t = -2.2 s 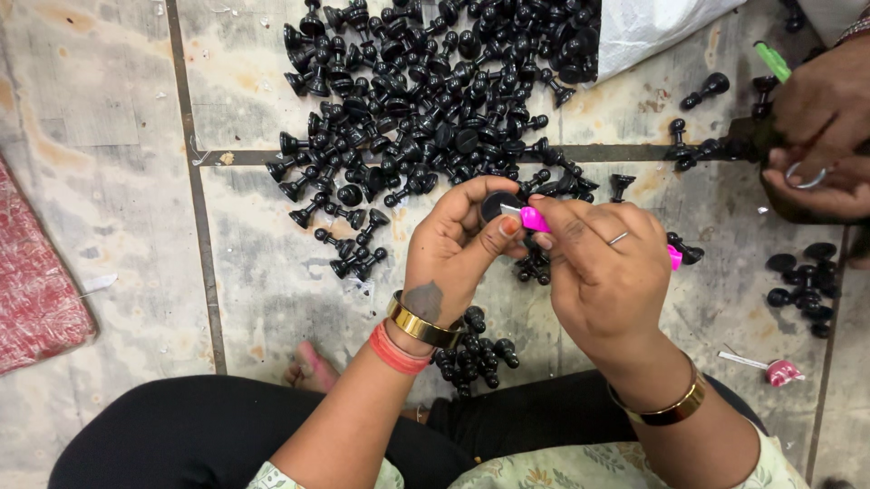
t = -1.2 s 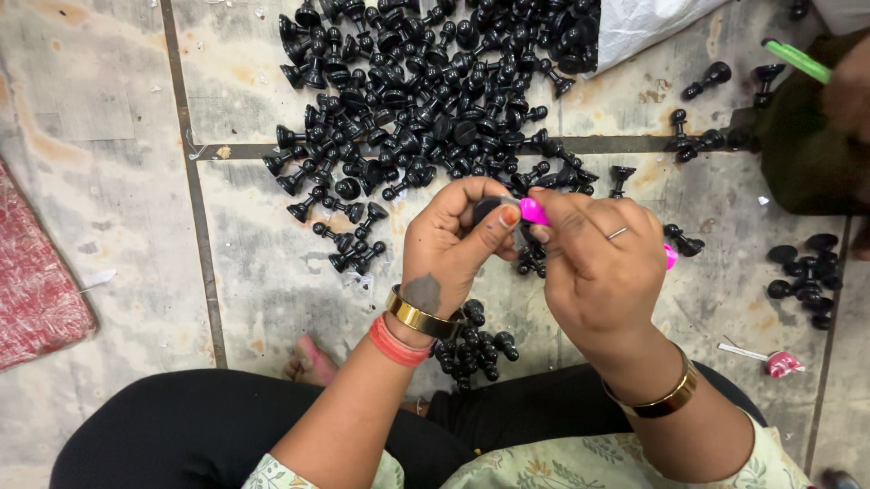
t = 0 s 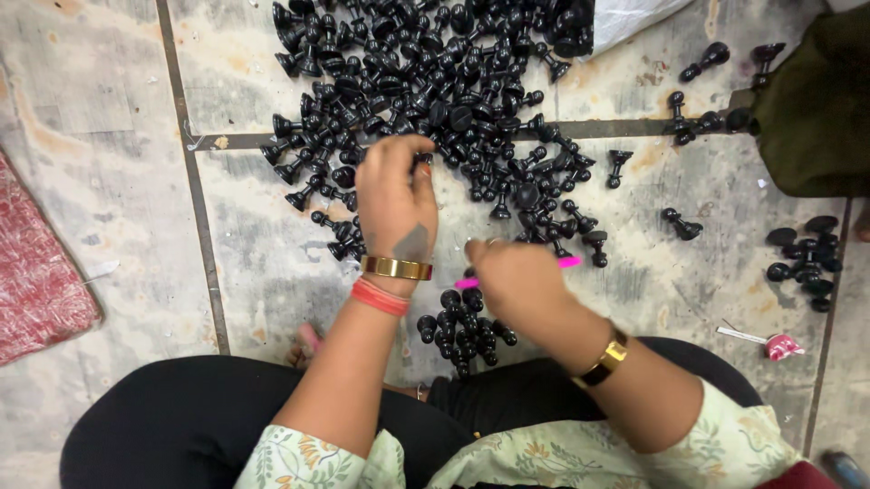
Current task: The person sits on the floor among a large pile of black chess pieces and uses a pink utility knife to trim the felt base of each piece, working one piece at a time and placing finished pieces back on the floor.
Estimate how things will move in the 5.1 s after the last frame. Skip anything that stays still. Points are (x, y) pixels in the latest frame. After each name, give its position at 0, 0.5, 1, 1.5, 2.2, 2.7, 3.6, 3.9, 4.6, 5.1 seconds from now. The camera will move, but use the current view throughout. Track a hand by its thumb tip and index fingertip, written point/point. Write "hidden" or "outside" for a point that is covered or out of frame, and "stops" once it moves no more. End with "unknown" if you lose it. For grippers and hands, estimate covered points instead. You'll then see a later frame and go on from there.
pink utility knife: (517, 273) (509, 281) (550, 223) (589, 194) (543, 180) (578, 181) (580, 190) (563, 163) (556, 213) (555, 174)
black chess pawn: (423, 156) (410, 173) (478, 164) (520, 182) (478, 166) (490, 169) (485, 185) (480, 181) (510, 198) (483, 169)
left hand: (420, 171)/(425, 142) (421, 194)/(426, 178) (483, 174)/(482, 156) (509, 198)/(504, 149) (481, 176)/(486, 140) (490, 182)/(496, 148) (503, 189)/(501, 173) (494, 179)/(499, 163) (512, 217)/(515, 184) (483, 175)/(489, 149)
right hand: (493, 274)/(486, 264) (482, 293)/(476, 280) (504, 230)/(525, 214) (535, 182)/(534, 189) (544, 174)/(547, 162) (532, 183)/(530, 168) (534, 188)/(536, 175) (553, 165)/(557, 153) (529, 186)/(527, 177) (559, 169)/(551, 153)

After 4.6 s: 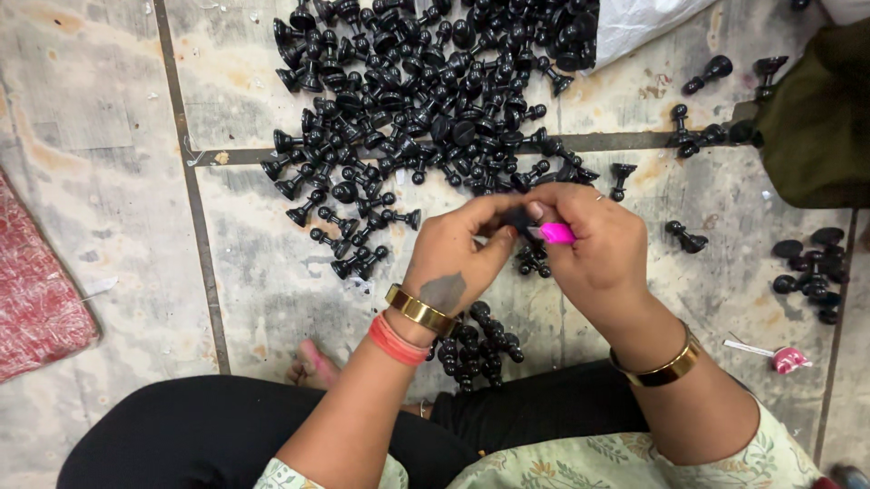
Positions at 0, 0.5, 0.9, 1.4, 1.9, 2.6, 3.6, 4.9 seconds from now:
pink utility knife: (560, 234) (560, 195) (572, 212) (589, 205) (590, 203) (590, 211) (550, 219) (550, 261)
black chess pawn: (514, 217) (486, 188) (489, 183) (496, 192) (494, 194) (492, 202) (532, 208) (527, 212)
left hand: (516, 235)/(519, 202) (486, 194)/(492, 167) (486, 199)/(488, 159) (503, 208)/(498, 174) (504, 207)/(498, 176) (504, 206)/(499, 186) (465, 177)/(466, 162) (457, 216)/(441, 211)
right hand: (534, 207)/(531, 198) (563, 191)/(555, 173) (533, 206)/(532, 184) (536, 207)/(530, 192) (539, 205)/(531, 193) (539, 209)/(530, 194) (517, 220)/(523, 204) (509, 254)/(502, 240)

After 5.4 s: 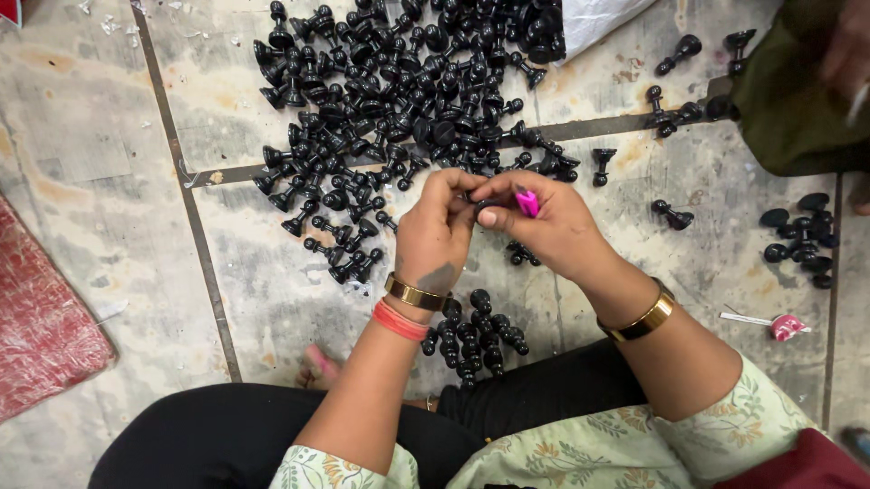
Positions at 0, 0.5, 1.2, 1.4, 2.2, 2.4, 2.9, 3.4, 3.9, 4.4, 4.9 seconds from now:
pink utility knife: (527, 202) (541, 210) (525, 184) (549, 197) (559, 192) (562, 192) (565, 196) (544, 212) (525, 219) (542, 221) (518, 188)
black chess pawn: (480, 202) (490, 192) (464, 175) (469, 177) (476, 189) (474, 192) (475, 197) (459, 187) (488, 206) (486, 204) (474, 186)
left hand: (472, 206)/(469, 181) (494, 204)/(491, 170) (456, 183)/(465, 151) (459, 184)/(471, 156) (484, 198)/(484, 172) (485, 198)/(485, 176) (485, 202)/(485, 189) (456, 186)/(463, 174) (483, 211)/(489, 195) (487, 206)/(484, 192) (469, 188)/(474, 172)
right hand: (489, 212)/(481, 196) (503, 192)/(503, 179) (510, 186)/(510, 173) (503, 197)/(504, 175) (508, 194)/(506, 183) (517, 193)/(508, 186) (520, 193)/(516, 191) (494, 215)/(508, 171) (497, 204)/(499, 188) (499, 206)/(495, 189) (511, 187)/(522, 147)

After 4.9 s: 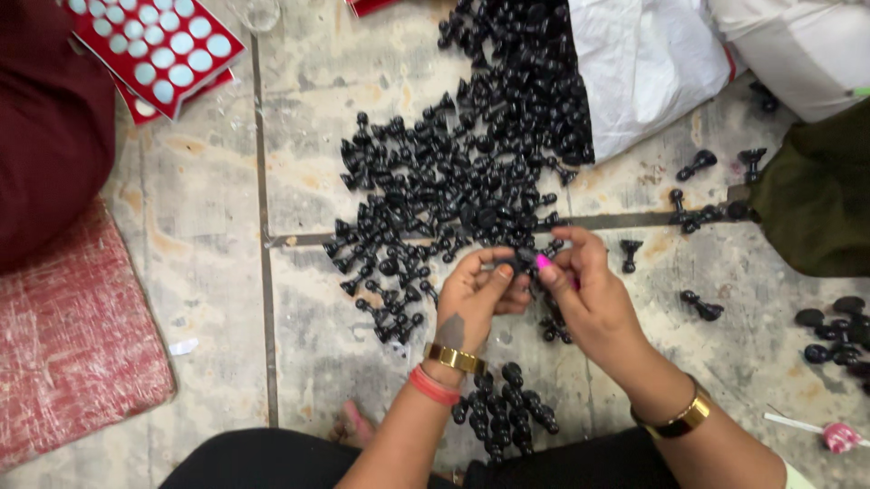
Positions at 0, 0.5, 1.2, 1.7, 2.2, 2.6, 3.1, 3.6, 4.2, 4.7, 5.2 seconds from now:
pink utility knife: (552, 272) (597, 260) (606, 253) (604, 257) (604, 264) (600, 270) (593, 290) (580, 252) (571, 299) (568, 289) (572, 289)
black chess pawn: (511, 266) (506, 264) (520, 268) (520, 267) (516, 275) (515, 275) (532, 277) (516, 257) (525, 273) (533, 270) (533, 280)
left hand: (506, 268)/(511, 253) (518, 274)/(513, 242) (531, 281)/(532, 251) (532, 280)/(533, 253) (531, 277)/(534, 263) (526, 272)/(528, 264) (529, 282)/(543, 261) (522, 272)/(522, 237) (530, 277)/(533, 257) (535, 282)/(525, 233) (538, 288)/(542, 258)
right hand: (545, 270)/(557, 237) (562, 269)/(546, 258) (568, 265)/(550, 264) (568, 266)/(550, 268) (559, 267)/(548, 266) (565, 262)/(559, 254) (553, 267)/(547, 262) (576, 256)/(570, 246) (536, 287)/(542, 265) (539, 284)/(533, 255) (549, 274)/(553, 255)

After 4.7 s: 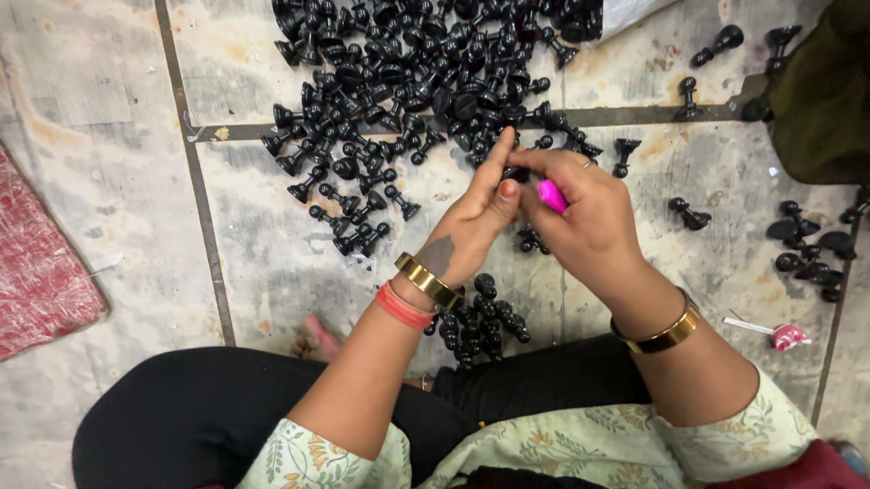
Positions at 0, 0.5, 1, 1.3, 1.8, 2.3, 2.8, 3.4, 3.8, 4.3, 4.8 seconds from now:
pink utility knife: (553, 197) (558, 197) (549, 157) (543, 164) (582, 166) (575, 167) (571, 173) (575, 172) (572, 175) (581, 166) (572, 182)
black chess pawn: (515, 175) (515, 186) (491, 160) (493, 158) (492, 164) (491, 167) (489, 167) (477, 168) (481, 167) (492, 164) (488, 160)
left hand: (517, 188)/(509, 131) (519, 196)/(526, 161) (490, 169)/(496, 137) (492, 166)/(497, 131) (485, 166)/(495, 142) (503, 174)/(507, 150) (502, 176)/(504, 151) (477, 165)/(483, 153) (477, 170)/(483, 152) (489, 178)/(494, 140) (493, 170)/(490, 138)
right hand: (522, 191)/(517, 156) (533, 180)/(540, 157) (537, 166)/(530, 155) (539, 168)/(532, 141) (551, 178)/(511, 143) (545, 187)/(513, 154) (537, 186)/(510, 152) (538, 185)/(509, 146) (535, 183)/(507, 142) (538, 174)/(528, 162) (529, 179)/(527, 166)

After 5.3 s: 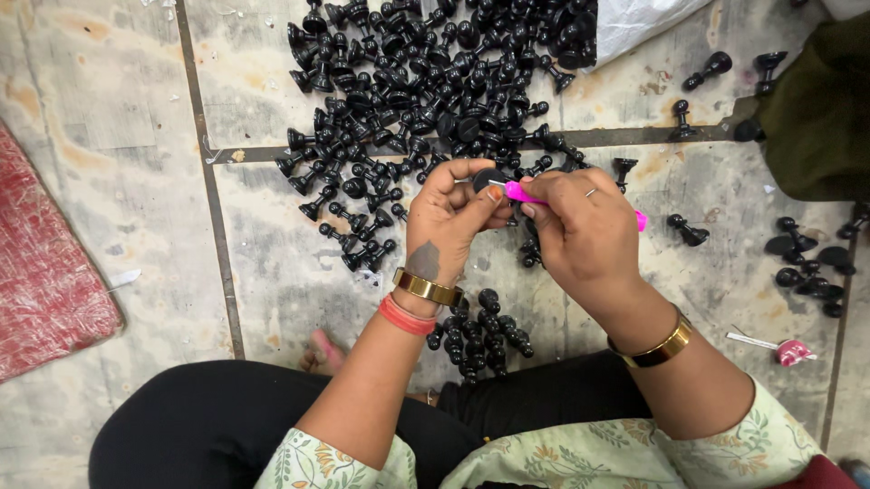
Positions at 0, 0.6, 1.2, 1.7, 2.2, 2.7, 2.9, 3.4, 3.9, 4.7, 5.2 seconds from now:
pink utility knife: (571, 205) (564, 200) (534, 277) (540, 266) (572, 206) (546, 213) (554, 210) (547, 202) (563, 214) (580, 184) (569, 191)
black chess pawn: hidden hidden (411, 169) (448, 206) (509, 194) (512, 196) (510, 194) (487, 185) (460, 160) (494, 168) (490, 175)
left hand: (494, 190)/(489, 166) (480, 179)/(491, 177) (402, 184)/(407, 178) (445, 207)/(454, 194) (510, 208)/(507, 147) (499, 201)/(505, 150) (506, 207)/(508, 158) (489, 187)/(495, 169) (463, 158)/(466, 141) (499, 194)/(492, 146) (494, 187)/(487, 158)
right hand: (530, 202)/(528, 190) (529, 195)/(545, 158) (501, 277)/(499, 272) (487, 277)/(492, 264) (527, 195)/(526, 191) (510, 204)/(518, 187) (520, 199)/(520, 184) (518, 199)/(527, 167) (568, 172)/(532, 165) (548, 192)/(538, 172) (541, 196)/(531, 177)

